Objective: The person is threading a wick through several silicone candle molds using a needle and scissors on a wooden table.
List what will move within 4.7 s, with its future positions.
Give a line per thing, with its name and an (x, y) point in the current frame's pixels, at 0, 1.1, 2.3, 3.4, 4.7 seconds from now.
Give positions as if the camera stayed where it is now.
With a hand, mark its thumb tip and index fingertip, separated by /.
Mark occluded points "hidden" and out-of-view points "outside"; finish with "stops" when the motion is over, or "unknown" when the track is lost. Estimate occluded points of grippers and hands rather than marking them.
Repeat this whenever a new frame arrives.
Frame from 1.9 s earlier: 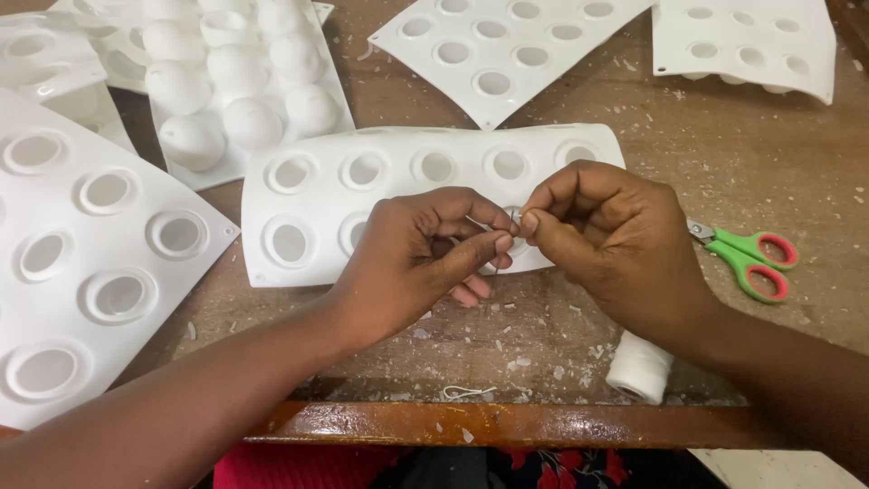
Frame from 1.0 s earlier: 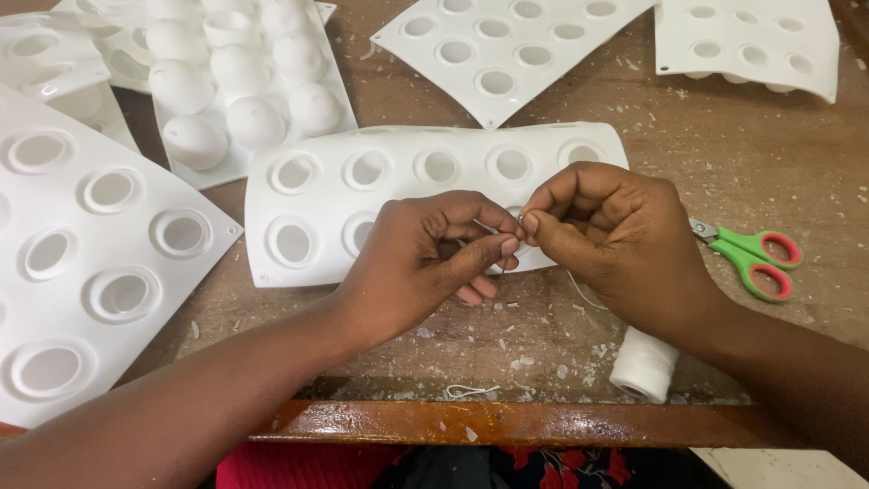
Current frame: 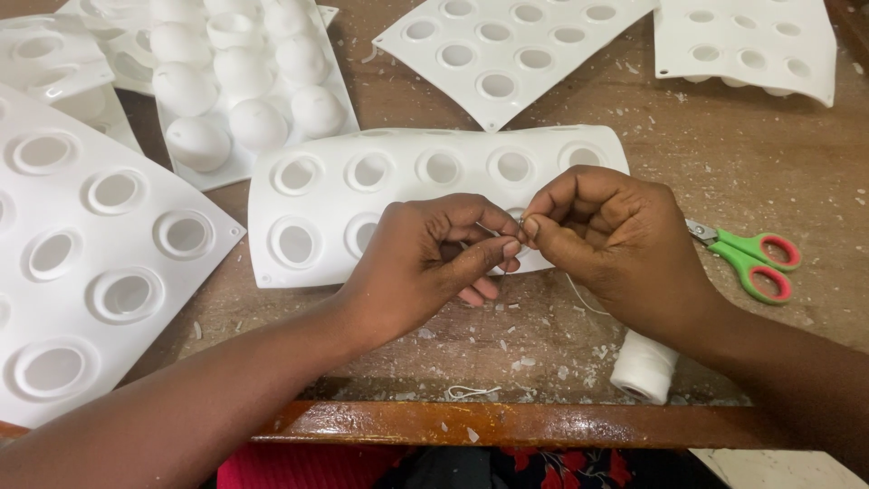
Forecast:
white silicone candle mold: (434, 201) (434, 201) (434, 201) (452, 205) (455, 79)
long metal needle: (511, 253) (515, 251) (549, 310) (596, 118) (533, 180)
white wick strand: (521, 223) (525, 229) (503, 226) (627, 299) (599, 310)
left hand: (507, 249)/(519, 238) (512, 247)/(525, 248) (487, 219)/(481, 199) (498, 278)/(528, 224) (451, 189)/(438, 26)
right hand: (536, 229)/(531, 226) (541, 230)/(531, 228) (528, 252)/(516, 240) (624, 184)/(594, 201) (558, 217)/(525, 196)

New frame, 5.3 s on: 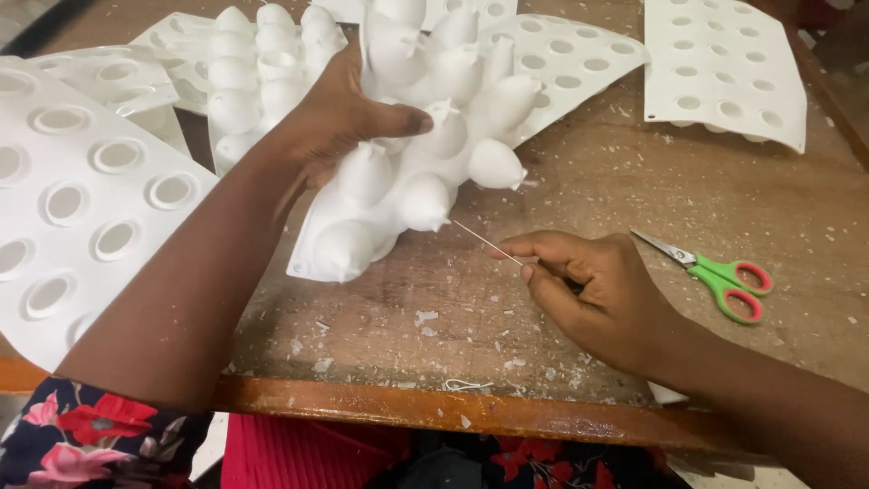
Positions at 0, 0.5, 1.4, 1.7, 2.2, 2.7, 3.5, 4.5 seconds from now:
white silicone candle mold: (414, 143) (417, 148) (525, 132) (548, 151) (558, 153) (516, 147) (515, 148) (558, 176)
long metal needle: (489, 243) (485, 227) (564, 96) (545, 110) (509, 156) (512, 206) (509, 209) (515, 218)
white wick strand: hidden hidden hidden hidden (593, 300) hidden hidden (572, 326)
left hand: (429, 127)/(427, 50) (428, 118)/(401, 50) (375, 288)/(472, 153) (463, 249)/(483, 188) (470, 209)/(469, 158) (465, 168)/(450, 110) (468, 168)/(442, 122) (499, 198)/(475, 161)
right hand: (532, 271)/(500, 252) (521, 265)/(496, 245) (579, 159)/(553, 142) (560, 168)/(535, 149) (544, 195)/(516, 182) (543, 238)/(511, 208) (542, 251)/(508, 215) (527, 237)/(509, 232)

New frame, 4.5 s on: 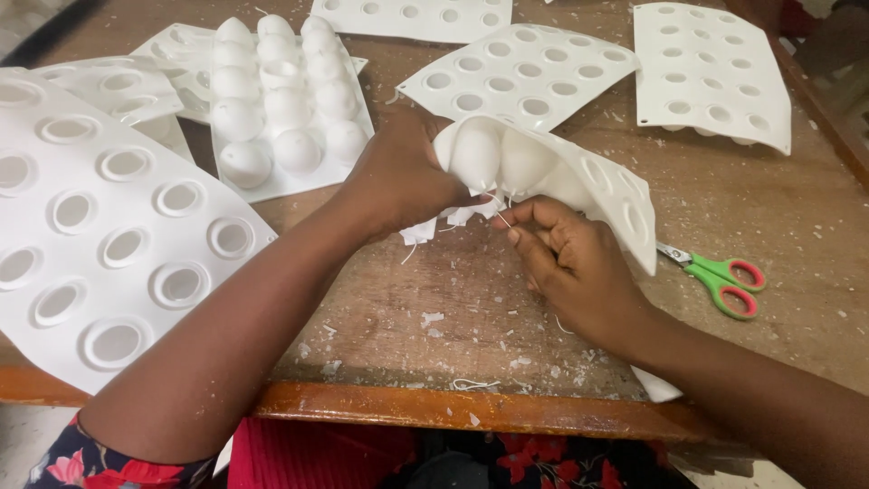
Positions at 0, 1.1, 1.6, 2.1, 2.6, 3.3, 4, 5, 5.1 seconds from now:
white silicone candle mold: (543, 177) (561, 177) (586, 206) (555, 230) (553, 231) (550, 237) (539, 231) (543, 225) (542, 224)
long metal needle: (502, 219) (512, 215) (515, 217) (520, 220) (513, 233) (514, 223) hidden hidden hidden
white wick strand: (561, 323) (551, 318) (520, 306) hidden hidden hidden (573, 314) (495, 316) (494, 316)
left hand: (486, 199)/(462, 163) (487, 198)/(465, 148) (476, 223)/(488, 197) (493, 285)/(518, 249) (486, 292)/(508, 268) (472, 295)/(506, 268) (464, 267)/(505, 236) (469, 244)/(492, 217) (468, 243)/(490, 214)
right hand: (514, 237)/(497, 233) (509, 234)/(516, 229) (512, 289)/(525, 285) (547, 219)/(529, 207) (523, 228)/(515, 223) (563, 188)/(561, 189) (685, 240)/(656, 229) (540, 360)/(521, 352) (537, 366)/(521, 355)

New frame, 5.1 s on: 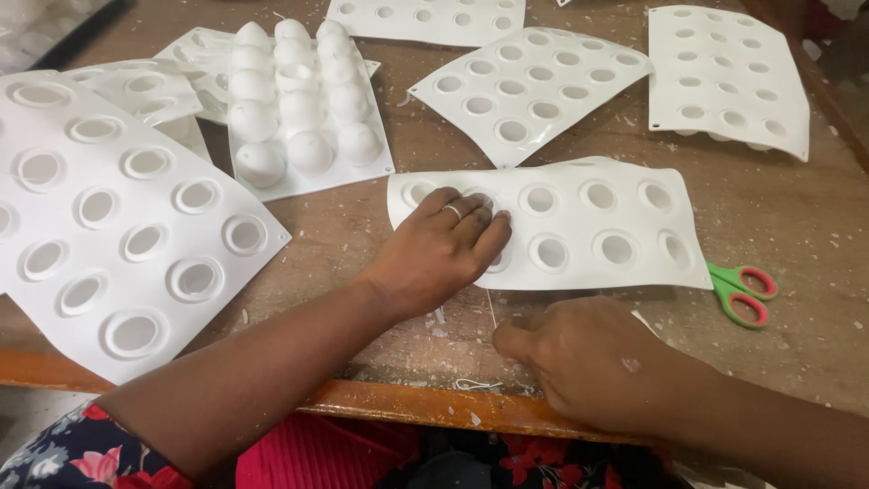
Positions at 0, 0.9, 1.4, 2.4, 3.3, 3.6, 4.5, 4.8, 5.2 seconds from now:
white silicone candle mold: (547, 224) (541, 216) (543, 206) (556, 209) (565, 215) (564, 212) (511, 254) (508, 252) (509, 245)
green and red scissors: (730, 285) (729, 284) (729, 284) (630, 387) (473, 324) (470, 324) (780, 276) (761, 272) (760, 273)
white wick strand: (492, 310) (560, 380) stops
left hand: (473, 241)/(496, 213) (460, 259)/(485, 175) (467, 243)/(500, 172) (464, 203)/(477, 154) (474, 218)/(486, 152) (473, 217)/(487, 155) (445, 348)/(497, 253) (481, 346)/(515, 330) (501, 339)/(514, 318)
right hand: (539, 365)/(522, 354) (705, 313)/(654, 304) (732, 299)/(743, 287) (656, 431)/(591, 411) (512, 287)/(467, 346) (492, 297)/(464, 349) (783, 309)/(831, 299) (788, 304)/(806, 294) (793, 302)/(791, 294)

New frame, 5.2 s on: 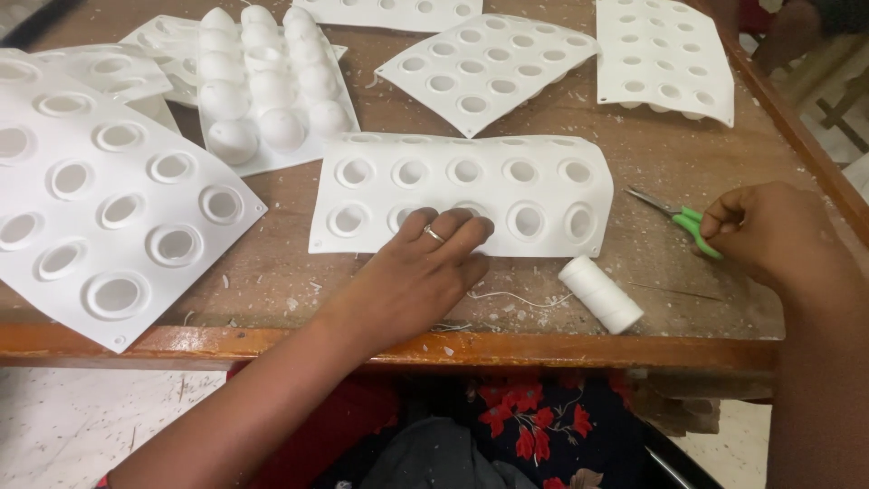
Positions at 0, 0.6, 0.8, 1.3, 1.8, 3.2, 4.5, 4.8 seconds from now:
long metal needle: (676, 292) (674, 290) (673, 289) (672, 288) hidden hidden (601, 237) (602, 238)
white wick strand: (513, 296) (581, 292) (587, 284) (607, 284) (623, 287) (773, 278) (640, 215) (640, 218)
left hand: (457, 280)/(469, 261) (574, 282)/(584, 257) (561, 293)/(575, 258) (546, 284)/(558, 239) (602, 290)/(606, 224) (705, 237)/(703, 224) (598, 257)/(606, 221) (596, 259)/(607, 223)
right hand: (716, 245)/(714, 238) (592, 296)/(580, 283) (624, 275)/(617, 261) (654, 294)/(658, 284) (626, 292)/(618, 286) (785, 252)/(768, 234) (624, 230)/(634, 221) (623, 233)/(634, 225)

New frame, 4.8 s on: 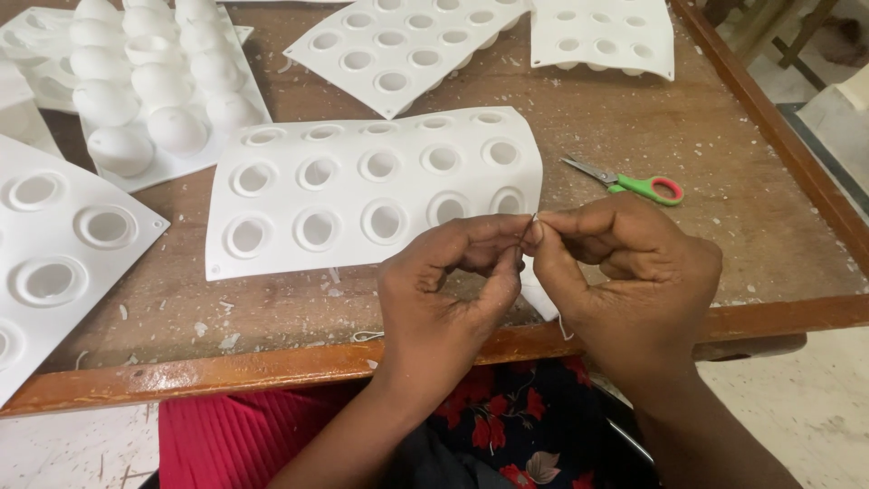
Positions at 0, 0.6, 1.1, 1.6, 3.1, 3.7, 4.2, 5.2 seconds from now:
long metal needle: (525, 231) (528, 230) (530, 232) (530, 234) (535, 232) (537, 248) (521, 282) (502, 293)
white wick strand: (536, 217) (538, 222) (540, 223) (542, 224) (559, 263) (555, 269) (550, 276) (514, 244)
left hand: (514, 258)/(521, 218) (517, 259)/(521, 222) (516, 259)/(521, 219) (519, 257)/(523, 220) (517, 260)/(526, 227) (527, 269)/(534, 239) (515, 253)/(518, 224) (498, 235)/(483, 237)
right hand: (540, 227)/(550, 218) (548, 225)/(551, 218) (545, 231)/(546, 220) (546, 230)/(547, 223) (559, 224)/(548, 214) (559, 230)/(544, 227) (540, 249)/(527, 245) (519, 254)/(507, 247)

